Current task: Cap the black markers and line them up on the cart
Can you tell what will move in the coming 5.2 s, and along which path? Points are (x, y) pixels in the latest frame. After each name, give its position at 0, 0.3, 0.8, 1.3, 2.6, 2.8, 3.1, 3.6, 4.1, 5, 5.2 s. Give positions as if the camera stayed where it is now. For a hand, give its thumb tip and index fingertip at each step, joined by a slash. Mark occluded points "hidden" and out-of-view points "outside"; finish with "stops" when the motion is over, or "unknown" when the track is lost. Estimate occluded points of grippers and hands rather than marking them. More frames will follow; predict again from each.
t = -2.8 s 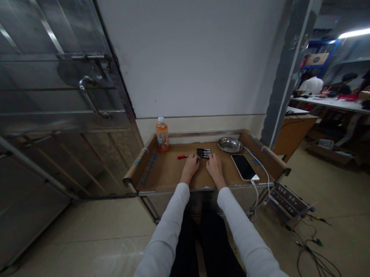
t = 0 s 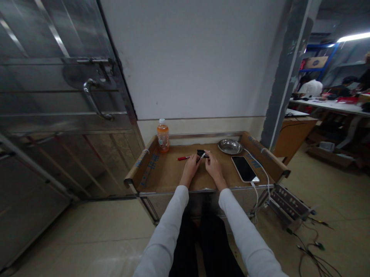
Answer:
black marker: (202, 157) (192, 156) (187, 158) (187, 158) (184, 159) stops
left hand: (200, 160)/(200, 159) (192, 158)/(191, 158) (183, 161)/(185, 159) (186, 161)/(186, 159) (201, 161)/(203, 159) (201, 160)/(203, 159) (200, 160)/(204, 158) (200, 159)/(204, 156) (200, 158)/(202, 154) (202, 161)/(202, 159) (201, 160)/(201, 158)
right hand: (208, 160)/(205, 151) (208, 160)/(205, 149) (209, 160)/(208, 151) (209, 161)/(206, 158) (208, 160)/(207, 159) (208, 160)/(207, 159) (208, 160)/(207, 159) (207, 160)/(205, 158) (206, 161)/(203, 158) (212, 158)/(211, 157) (213, 158)/(212, 156)

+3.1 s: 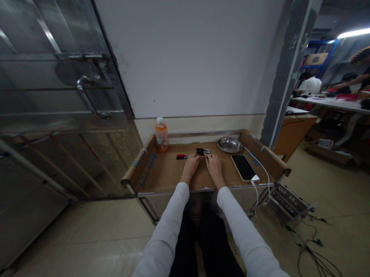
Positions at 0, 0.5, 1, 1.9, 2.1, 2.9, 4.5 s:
black marker: (203, 156) (202, 155) (202, 154) (205, 158) (205, 156) (190, 155) (184, 159)
left hand: (200, 159)/(203, 157) (199, 158)/(203, 155) (200, 157)/(201, 153) (201, 160)/(201, 158) (201, 159)/(201, 157) (188, 158)/(188, 157) (200, 157)/(201, 155)

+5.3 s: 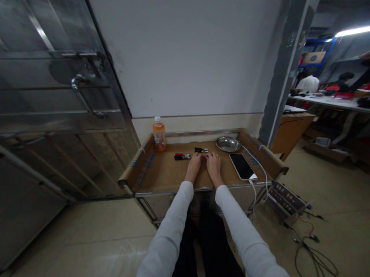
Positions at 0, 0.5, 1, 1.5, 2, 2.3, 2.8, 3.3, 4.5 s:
black marker: (202, 152) (204, 153) (205, 153) (205, 155) (204, 156) (198, 151) (191, 157) (186, 158) (181, 161)
left hand: (201, 157)/(203, 156) (201, 157)/(204, 153) (203, 158)/(203, 151) (203, 159)/(204, 156) (200, 159)/(200, 157) (196, 156)/(196, 153) (183, 162)/(184, 160) (185, 161)/(186, 158) (196, 156)/(197, 154)
right hand: (208, 157)/(207, 156) (208, 157)/(204, 154) (209, 155)/(209, 154) (211, 156)/(209, 155) (210, 156)/(208, 154) (205, 158)/(200, 148) (207, 160)/(206, 158) stops

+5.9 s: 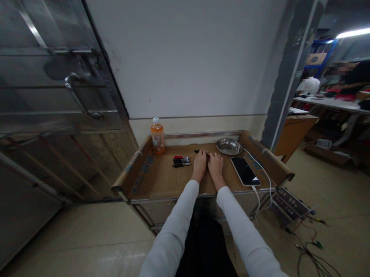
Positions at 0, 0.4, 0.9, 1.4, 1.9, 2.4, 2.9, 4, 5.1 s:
black marker: (201, 152) (208, 154) (204, 158) (196, 156) (186, 162) (182, 167) (182, 167) (182, 167) (199, 160)
left hand: (203, 157)/(206, 152) (207, 160)/(209, 157) (202, 161)/(203, 158) (196, 159)/(196, 157) (188, 166)/(185, 164) (201, 166)/(203, 164) (201, 167)/(204, 164) (200, 166)/(204, 164) (194, 163)/(195, 157)
right hand: (210, 157)/(209, 156) (210, 155)/(209, 155) (210, 158)/(208, 157) (205, 163)/(204, 149) (207, 164)/(205, 161) (207, 164)/(205, 162) (207, 164)/(205, 162) stops

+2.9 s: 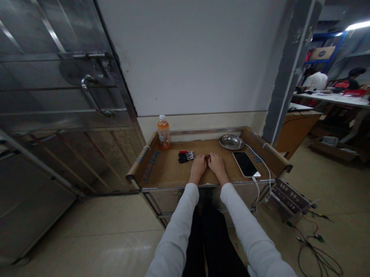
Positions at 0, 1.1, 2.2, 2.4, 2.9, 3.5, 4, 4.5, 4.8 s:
black marker: (186, 161) (186, 161) (202, 154) (205, 154) stops
left hand: (204, 160)/(207, 158) (203, 160)/(207, 158) (198, 157)/(199, 151) (203, 157)/(204, 149) (201, 153)/(202, 149) (200, 157)/(201, 155) stops

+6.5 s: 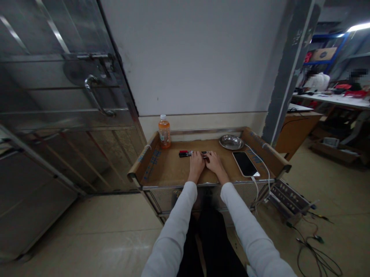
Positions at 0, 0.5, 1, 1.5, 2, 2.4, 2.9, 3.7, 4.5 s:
left hand: (200, 158)/(200, 155) (200, 157)/(201, 150) (202, 152)/(201, 150) (197, 152)/(197, 148) (204, 158)/(205, 157) (200, 158)/(204, 155) (203, 158)/(204, 157) (203, 157)/(203, 157) (193, 158)/(189, 153)

